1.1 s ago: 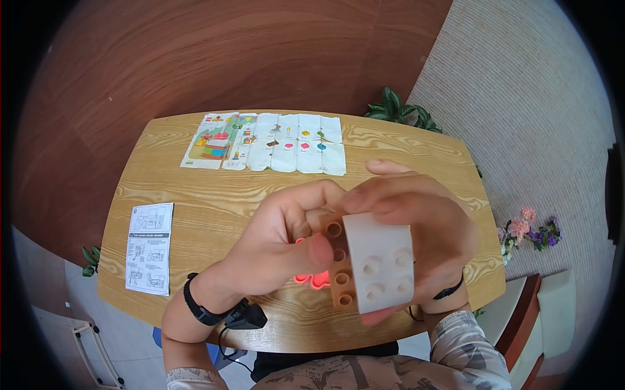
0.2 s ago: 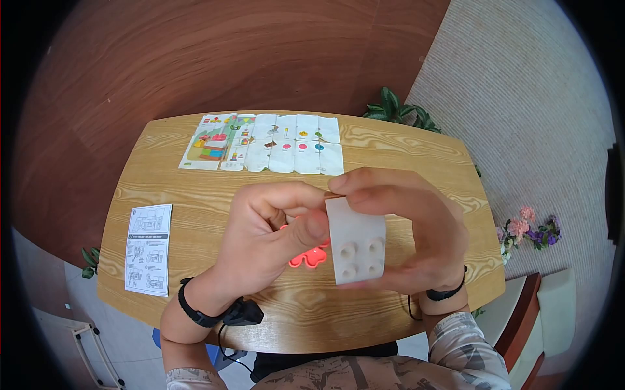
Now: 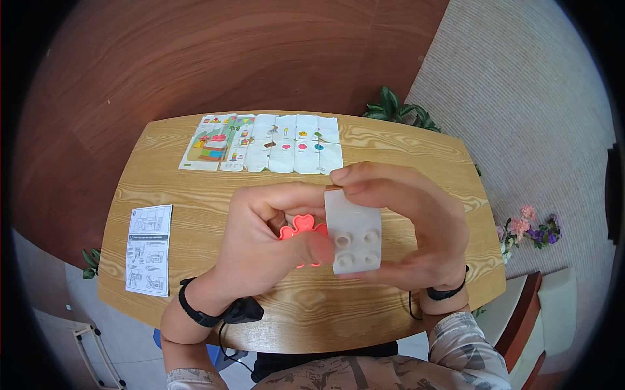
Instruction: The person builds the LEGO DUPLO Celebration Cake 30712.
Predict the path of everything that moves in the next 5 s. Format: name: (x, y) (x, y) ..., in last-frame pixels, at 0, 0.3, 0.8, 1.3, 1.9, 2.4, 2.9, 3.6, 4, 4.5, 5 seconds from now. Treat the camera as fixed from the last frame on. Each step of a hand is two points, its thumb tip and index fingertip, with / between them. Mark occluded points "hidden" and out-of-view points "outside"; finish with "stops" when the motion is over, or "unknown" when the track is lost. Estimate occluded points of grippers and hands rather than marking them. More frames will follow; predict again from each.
white curved DUPLO brick: (353, 232) (348, 224) (365, 232) (359, 222) (361, 229) (354, 198) (355, 210) (341, 217) (350, 217) (336, 207) (341, 223)
brown DUPLO plate: (334, 188) (330, 183) (363, 206) (356, 203) (363, 211) (344, 170) (335, 202) (323, 213) (327, 213) (298, 206) (315, 225)
coral DUPLO flower: (304, 235) (298, 231) (308, 238) (307, 229) (312, 246) (292, 225) (310, 240) (314, 243) (313, 245) (367, 271) (383, 207)
left hand: (335, 241)/(345, 206) (340, 244)/(347, 205) (352, 260)/(350, 217) (358, 247)/(344, 190) (353, 257)/(340, 212) (350, 240)/(337, 193) (350, 252)/(320, 227) (352, 256)/(326, 222) (358, 263)/(355, 195) (323, 208)/(346, 190) (339, 223)/(350, 203)
right hand: (348, 261)/(347, 191) (340, 257)/(344, 191) (348, 261)/(350, 189) (357, 231)/(365, 193) (354, 243)/(364, 209) (340, 263)/(365, 173) (322, 275)/(321, 239) (325, 261)/(331, 245) (322, 275)/(329, 250) (357, 323)/(372, 261) (363, 238)/(395, 192)

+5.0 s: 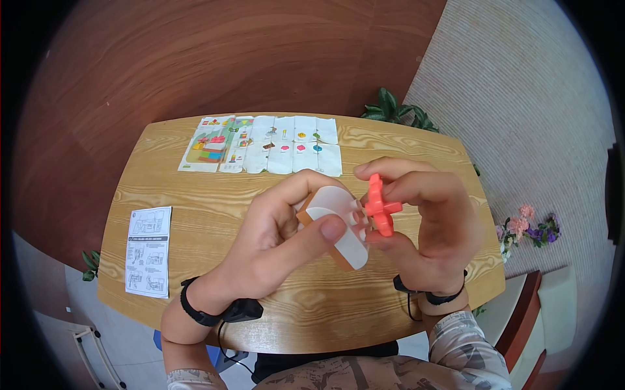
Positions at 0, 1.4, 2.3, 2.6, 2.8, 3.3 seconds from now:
white curved DUPLO brick: (340, 222) (338, 201) (331, 200) (333, 202) (335, 203) (341, 209)
brown DUPLO plate: (314, 224) (314, 191) (310, 190) (312, 191) (313, 193) (320, 203)
coral DUPLO flower: (381, 206) (372, 229) (364, 233) (364, 233) (365, 231) (367, 227)
left hand: (338, 222)/(349, 203) (349, 221)/(342, 177) (348, 233)/(342, 168) (352, 241)/(347, 170) (350, 248)/(341, 174) (353, 248)/(340, 182)
right hand: (362, 237)/(392, 191) (363, 245)/(362, 205) (363, 242)/(361, 210) (365, 244)/(364, 212) (368, 241)/(364, 213) (371, 230)/(364, 202)

